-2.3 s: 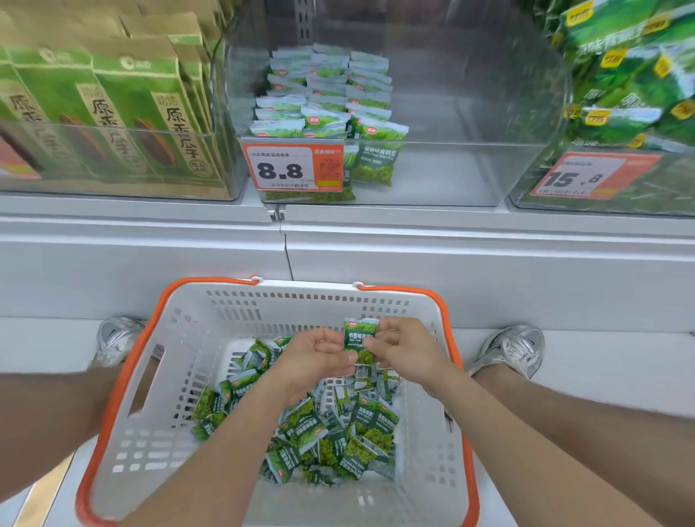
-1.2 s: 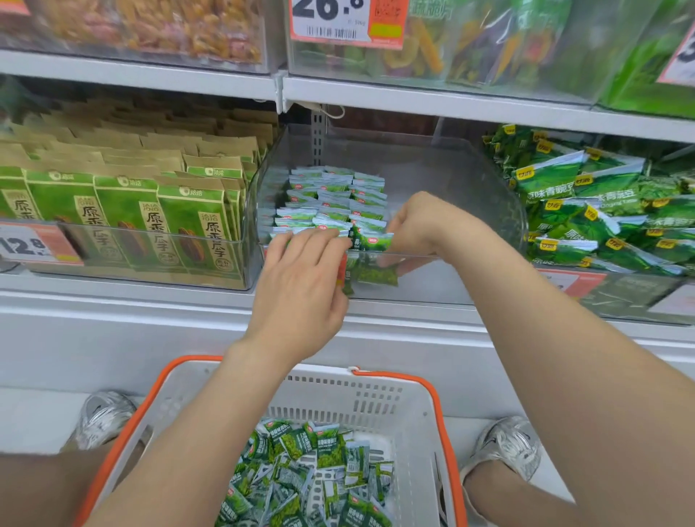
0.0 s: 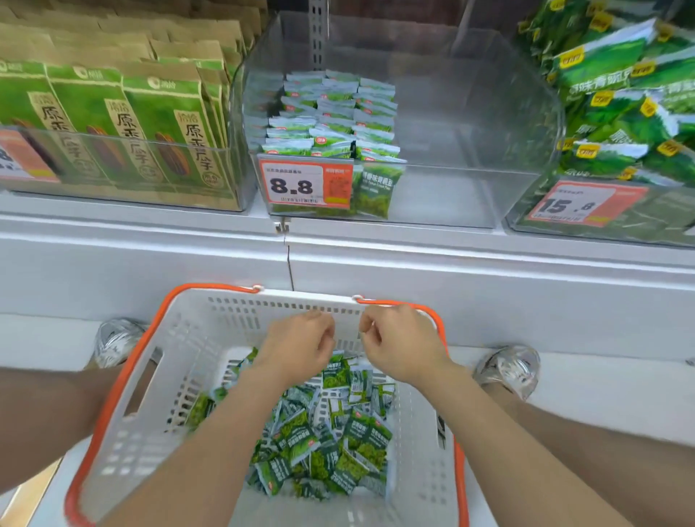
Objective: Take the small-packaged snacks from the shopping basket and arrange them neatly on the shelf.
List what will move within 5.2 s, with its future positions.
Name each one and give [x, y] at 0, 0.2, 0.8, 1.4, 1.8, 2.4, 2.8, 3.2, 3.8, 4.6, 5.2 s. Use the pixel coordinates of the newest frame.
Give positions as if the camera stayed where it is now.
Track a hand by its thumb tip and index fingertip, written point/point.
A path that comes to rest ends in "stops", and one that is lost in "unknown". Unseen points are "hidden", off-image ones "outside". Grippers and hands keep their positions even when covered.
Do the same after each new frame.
small green pea snack packet: hidden hidden [330, 371] [359, 304] [413, 123] [381, 187] [383, 191] [377, 190] stops
left hand: [328, 332]/[330, 337] [294, 392]/[314, 376] [313, 391]/[323, 370] [356, 325]/[341, 304] [360, 154]/[364, 141] [365, 156]/[375, 149] [371, 165]/[369, 155] [360, 135]/[359, 135] [353, 205]/[356, 175] [361, 138]/[366, 123] [289, 355]/[278, 362]
right hand: [370, 329]/[363, 329] [375, 379]/[367, 383] [353, 383]/[347, 385] [353, 301]/[359, 305] [415, 120]/[425, 109] [399, 161]/[399, 170] [400, 172]/[402, 174] [377, 186]/[399, 165] [387, 173]/[374, 178] [403, 116]/[403, 130] [375, 368]/[370, 373]

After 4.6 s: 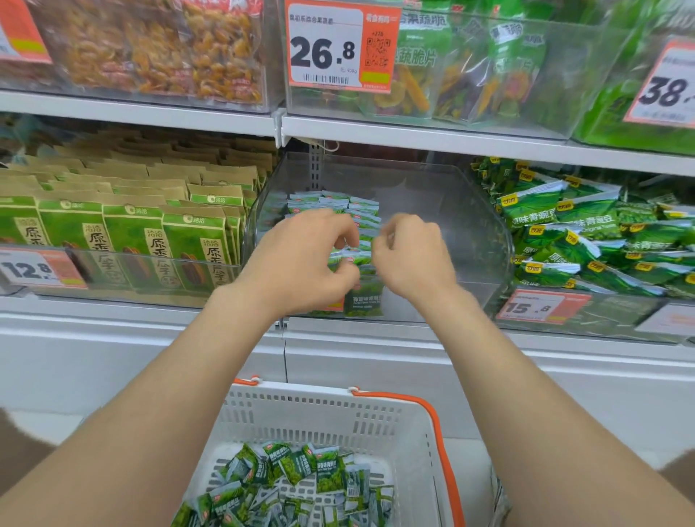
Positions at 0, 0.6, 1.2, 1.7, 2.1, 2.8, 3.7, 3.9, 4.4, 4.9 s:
small green pea snack packet: hidden hidden hidden [313, 464] [330, 427] [402, 221] [388, 213] stops
left hand: [351, 261]/[355, 248] [279, 455]/[268, 463] [230, 487]/[244, 489] [323, 434]/[327, 429] [343, 397]/[337, 395] [366, 236]/[355, 238] [369, 244]/[360, 217] [362, 224]/[358, 216] [330, 355]/[323, 357] [270, 476]/[284, 457]
right hand: [384, 239]/[385, 248] [368, 469]/[363, 474] [339, 480]/[331, 484] [313, 480]/[327, 465] [327, 441]/[353, 436] [392, 224]/[413, 225] [400, 219]/[400, 221] [401, 215]/[401, 215] [347, 361]/[345, 357] [354, 452]/[347, 456]

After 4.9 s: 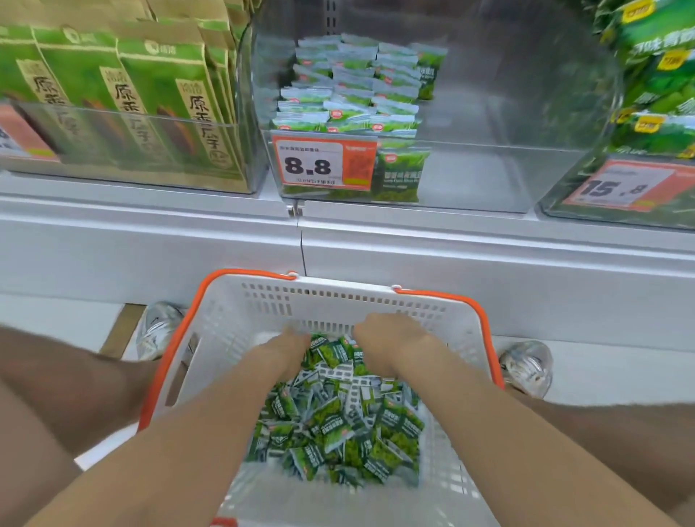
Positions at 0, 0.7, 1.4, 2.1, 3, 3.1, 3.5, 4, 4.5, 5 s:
small green pea snack packet: hidden [350, 328] [395, 240] [442, 69] [431, 69] [429, 69] [429, 72] stops
left hand: [294, 359]/[306, 344] [333, 341]/[354, 318] [369, 217]/[386, 229] [403, 111]/[396, 91] [404, 121]/[397, 89] [403, 121]/[398, 89] [408, 90]/[399, 99] [365, 304]/[356, 311] [339, 370]/[335, 383] [339, 370]/[335, 382]
right hand: [376, 343]/[369, 346] [340, 342]/[351, 331] [388, 251]/[389, 248] [429, 59]/[472, 36] unknown

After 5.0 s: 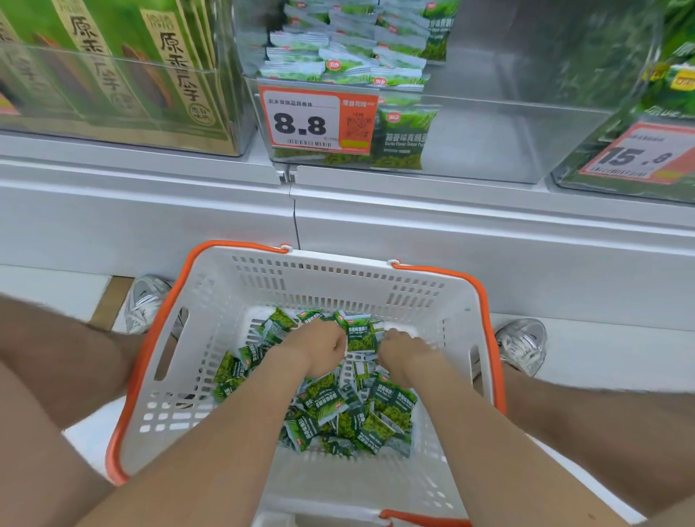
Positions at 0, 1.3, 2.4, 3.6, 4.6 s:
small green pea snack packet: hidden [391, 225] [443, 37] [453, 74] [453, 74]
left hand: [333, 345]/[328, 358] [392, 248]/[386, 246] [412, 62]/[398, 55] [430, 19]/[415, 35] [333, 337]/[324, 347]
right hand: [401, 366]/[398, 367] [385, 232]/[384, 223] [440, 34]/outside [502, 61]/[486, 65] [429, 378]/[408, 363]

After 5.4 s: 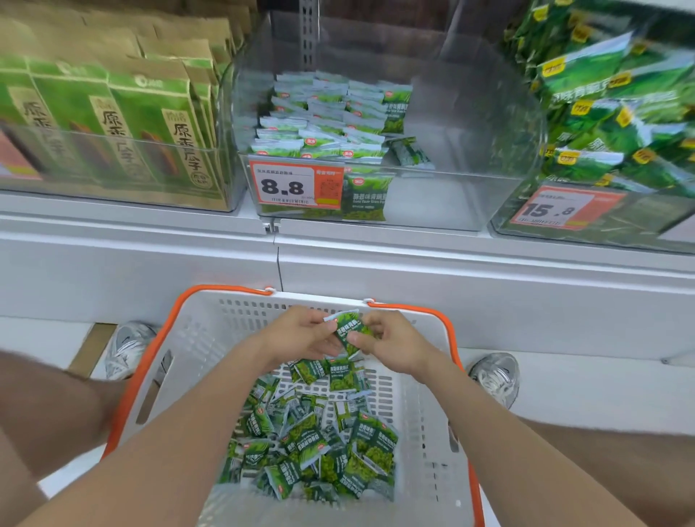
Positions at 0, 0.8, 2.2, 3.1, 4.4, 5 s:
small green pea snack packet: [410, 154] [410, 154] [414, 151] [402, 128] [396, 126] [396, 126]
small green pea snack packet: [350, 331] [401, 156] [395, 95] [395, 95] hidden hidden
left hand: [336, 325]/[340, 331] [343, 142]/[357, 131] [379, 146]/[375, 131] [378, 147]/[376, 132] [355, 287]/[349, 286] [281, 434]/[324, 424]
right hand: [348, 335]/[357, 338] [400, 156]/[403, 161] [400, 168]/[427, 149] [397, 127]/[419, 140] [386, 282]/[378, 277] [374, 390]/[371, 397]

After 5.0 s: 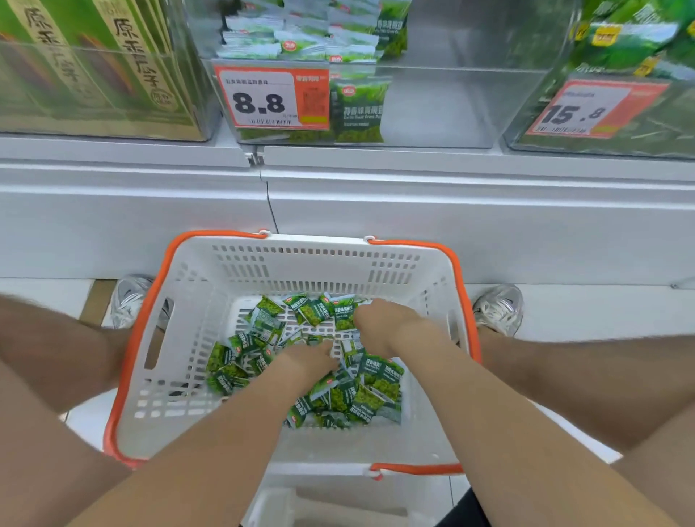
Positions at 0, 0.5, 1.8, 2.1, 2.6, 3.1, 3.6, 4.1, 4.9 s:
small green pea snack packet: hidden [350, 313] [408, 9] [396, 33] stops
left hand: [289, 371]/[331, 361] [354, 333]/[337, 331] outside/[314, 20] [321, 8]/[311, 53] [321, 7]/[314, 50] [347, 34]/[347, 41] [352, 320]/[346, 329] [338, 330]/[332, 340] [346, 308]/[344, 300]
right hand: [379, 326]/[375, 333] [355, 325]/[353, 299] outside [403, 29]/outside [415, 55]/[420, 49] [402, 74]/[406, 76] [402, 348]/[400, 347] [393, 361]/[379, 353] [353, 286]/[348, 271]

